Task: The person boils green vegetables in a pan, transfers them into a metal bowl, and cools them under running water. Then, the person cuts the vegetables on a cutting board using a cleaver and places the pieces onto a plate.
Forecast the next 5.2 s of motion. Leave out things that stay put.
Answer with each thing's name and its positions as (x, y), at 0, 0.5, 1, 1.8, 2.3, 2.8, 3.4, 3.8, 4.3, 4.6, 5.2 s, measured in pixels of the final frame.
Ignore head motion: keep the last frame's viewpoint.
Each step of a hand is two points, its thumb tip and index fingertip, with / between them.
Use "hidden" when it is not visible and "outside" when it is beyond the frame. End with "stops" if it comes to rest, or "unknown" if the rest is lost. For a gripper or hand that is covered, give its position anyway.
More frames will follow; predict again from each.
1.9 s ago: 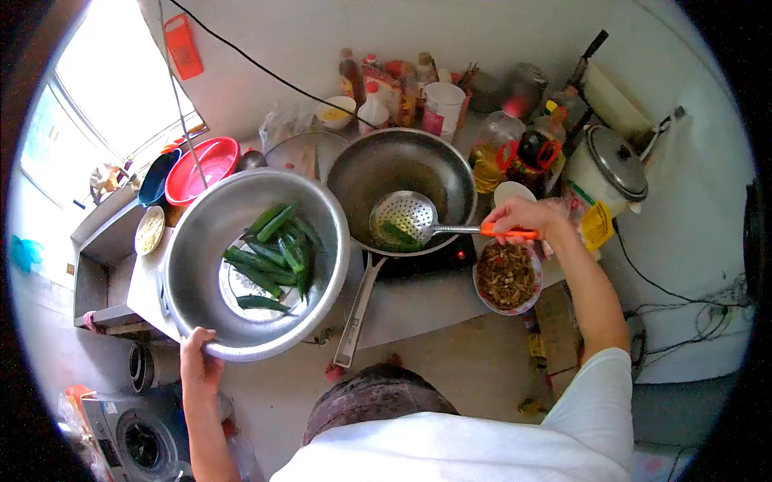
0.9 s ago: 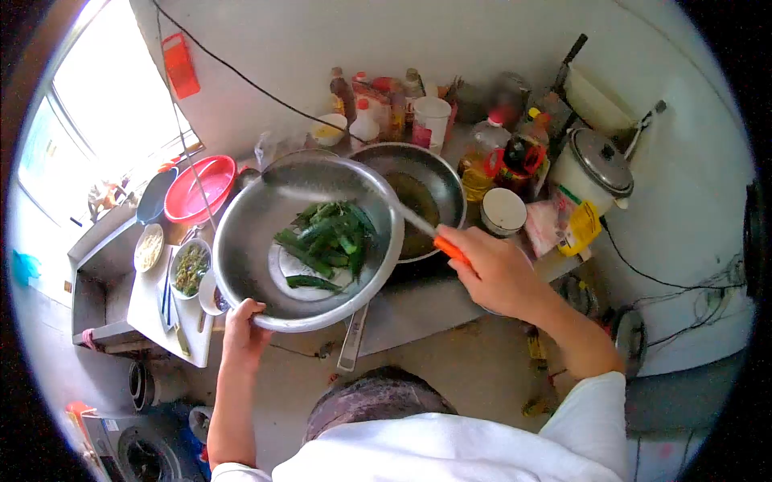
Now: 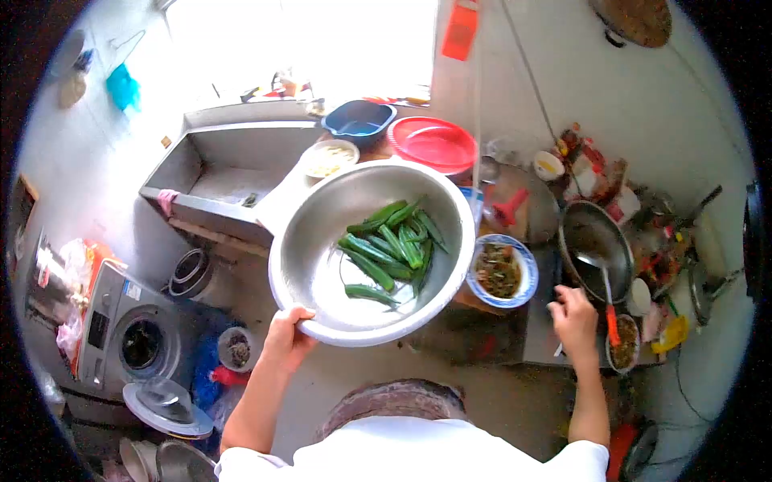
large steel bowl: (372, 252) (245, 217) (237, 155) (244, 133) (247, 138) (259, 144) (258, 133) (259, 137) (262, 133) (248, 145) (257, 150)
pile of green okra: (390, 247) (254, 219) (242, 155) (245, 132) (249, 138) (261, 145) (259, 132) (264, 135) (265, 131) (251, 144) (260, 149)
metal faucet lever: hidden hidden (287, 78) (313, 95) (325, 96) stops
left hand: (308, 310)/(308, 308) (210, 260)/(216, 255) (206, 178)/(208, 177) (219, 146)/(223, 147) (222, 151)/(226, 152) (226, 157)/(231, 158) (234, 145)/(237, 147) (232, 165)/(235, 164) (233, 150)/(236, 146) (219, 155)/(223, 153) (228, 164)/(232, 160)
right hand: (552, 306)/(559, 290) (418, 227)/(417, 223) (325, 122)/(325, 122) (326, 100)/(325, 102) (272, 115)/(271, 116) (268, 123)/(269, 123) (283, 136)/(295, 142) (267, 135)/(283, 129) (273, 148)/(289, 144) (267, 158)/(274, 160) (274, 132)/(275, 135)

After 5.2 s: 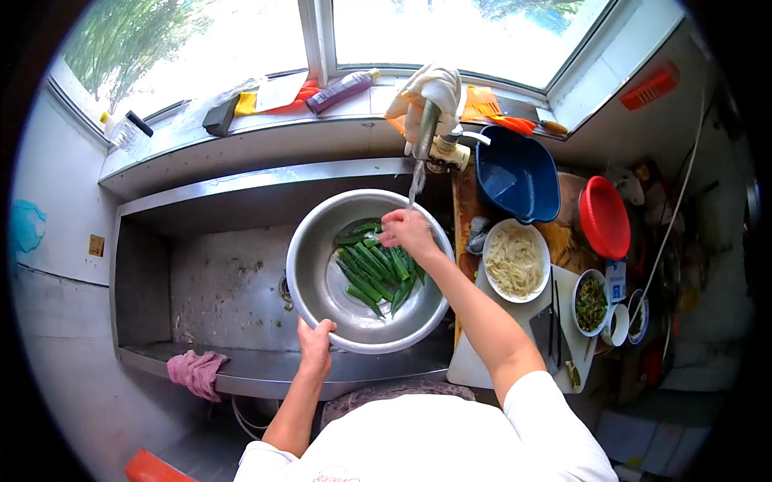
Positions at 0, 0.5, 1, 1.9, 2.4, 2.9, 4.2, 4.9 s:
large steel bowl: (370, 271) (371, 264) (380, 257) (381, 275) (392, 268) (370, 263) (326, 304) (358, 297)
pile of green okra: (378, 268) (370, 259) (378, 245) (387, 270) (392, 265) (369, 259) (319, 300) (321, 300)
metal faucet lever: (474, 136) (474, 136) (474, 136) (474, 136) (474, 136) (473, 135) (447, 126) (447, 126)
left hand: (331, 324)/(320, 306) (337, 318)/(326, 300) (343, 314)/(331, 298) (339, 327)/(328, 308) (346, 322)/(336, 303) (330, 319)/(318, 299) (283, 354)/(265, 317) (298, 340)/(282, 284)
right hand: (388, 222)/(386, 224) (405, 259)/(400, 258) (381, 265)/(377, 259) (435, 247)/(430, 242) (443, 209)/(437, 201) (456, 157)/(454, 150) (329, 288)/(345, 256) (321, 295)/(339, 268)

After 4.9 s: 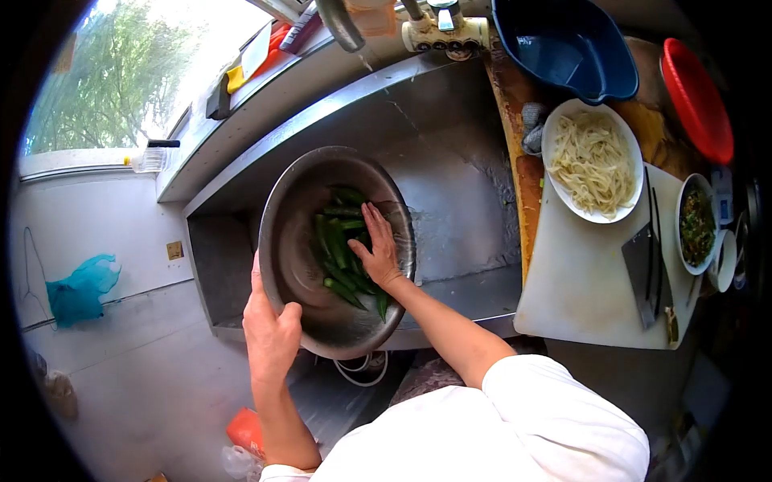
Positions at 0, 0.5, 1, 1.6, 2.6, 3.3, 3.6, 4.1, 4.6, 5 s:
large steel bowl: (337, 252) (348, 261) (386, 242) (543, 123) (560, 24) (560, 20) stops
pile of green okra: (347, 247) (356, 257) (417, 197) (567, 119) (572, 35) (568, 52) (574, 46) stops
cleaver: (648, 281) (648, 281) (648, 281) (648, 281) (648, 281) (648, 281) (648, 281) (648, 281) (650, 298) (654, 350)
white bowl of pale shredded food: (592, 160) (592, 160) (592, 160) (623, 188) (640, 177) stops
pair of black chopsticks: (654, 241) (654, 241) (654, 241) (654, 241) (654, 241) (654, 241) (654, 241) (654, 241) (650, 292) (668, 281)
left hand: (286, 309)/(261, 254) (297, 312)/(275, 256) (331, 325)/(324, 298) (484, 212)/(470, 171) (535, 45)/(514, 32) outside (618, 58)/(622, 55) (596, 331)/(615, 300) (666, 261)/(666, 249) (670, 268)/(671, 257)
right hand: (351, 241)/(365, 205) (363, 250)/(376, 217) (427, 259)/(411, 251) (610, 215)/(612, 206) (637, 250)/(637, 238) (613, 268)/(617, 260) (672, 297)/(679, 289) (661, 318)/(670, 305) (670, 348)/(674, 333) (647, 412)/(658, 402)

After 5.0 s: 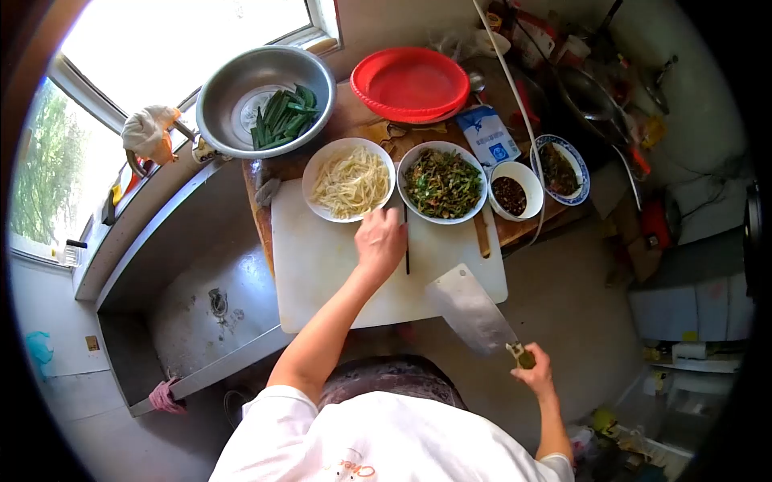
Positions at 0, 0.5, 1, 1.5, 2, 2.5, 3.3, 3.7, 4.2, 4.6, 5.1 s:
cleaver: (475, 313) (461, 287) (375, 286) (272, 255) (342, 290) (364, 279) (418, 317) (289, 270) (192, 269) (189, 241) (179, 231)
metal faucet lever: (185, 130) (185, 130) (185, 130) (185, 130) (185, 130) (185, 130) (185, 130) hidden hidden hidden (201, 130)
left hand: (399, 230)/(392, 220) (348, 239)/(348, 234) (257, 323)/(258, 319) (246, 338)/(246, 334) (233, 336)/(235, 332) (221, 338)/(225, 337) (226, 334)/(228, 332) (229, 328)/(233, 331) (199, 271)/(206, 265) (186, 244)/(193, 239) (175, 237)/(182, 230)
right hand: (512, 372)/(518, 356) (477, 368)/(483, 322) (443, 329)/(406, 311) (338, 281)/(293, 270) (409, 323)/(363, 311) (430, 325)/(382, 299) (484, 347)/(442, 336) (347, 287)/(305, 279) (207, 283)/(202, 269) (188, 148)/(193, 144) (211, 127)/(216, 117)

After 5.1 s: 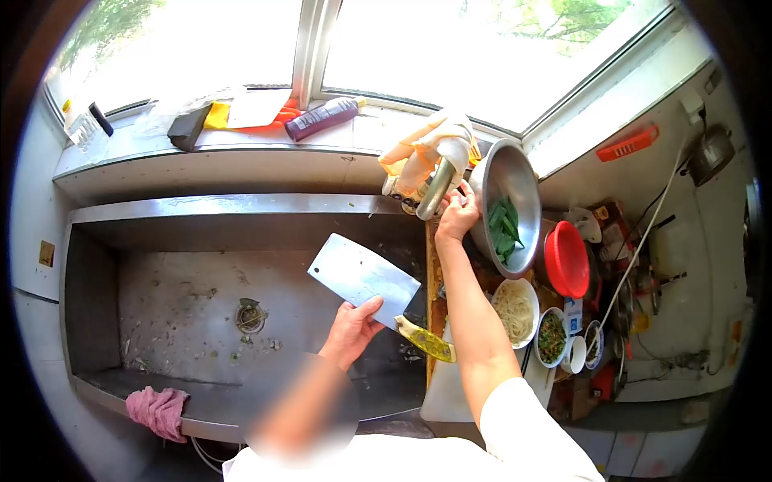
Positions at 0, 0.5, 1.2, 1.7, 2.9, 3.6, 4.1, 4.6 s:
cleaver: (368, 284) (361, 271) (382, 309) (397, 334) (488, 359) (529, 445) stops
left hand: (379, 299)/(381, 289) (375, 285)/(374, 277) (337, 270)/(323, 255) (397, 289)/(391, 260) (454, 204)/(449, 190) (508, 408)/(525, 398) (514, 465)/(519, 460) outside/(542, 481)
right hand: (455, 190)/(460, 181) (391, 347)/(393, 325) (421, 354)/(418, 334) (427, 377)/(420, 361) (492, 429)/(497, 418) (505, 473)/(504, 471) outside outside

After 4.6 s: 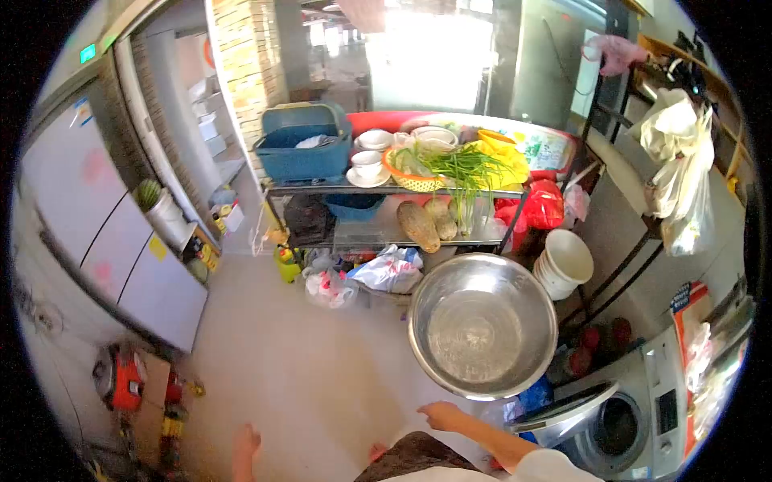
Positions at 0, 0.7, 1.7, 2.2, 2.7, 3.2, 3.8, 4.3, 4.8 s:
white plate: (434, 137) (434, 137) (439, 142) (437, 132) (448, 101) (549, 178) outside hidden hidden
left hand: (257, 434)/(247, 425) (391, 157)/(389, 160) (424, 141)/(423, 142) (424, 129)/(426, 132) (431, 99)/(434, 101) (519, 171)/(529, 174) outside unknown
right hand: (429, 418)/(417, 411) (457, 309)/(456, 302) (425, 292)/(427, 291) (415, 284)/(422, 280) (416, 322)/(425, 317) (413, 453)/(425, 446) outside unknown

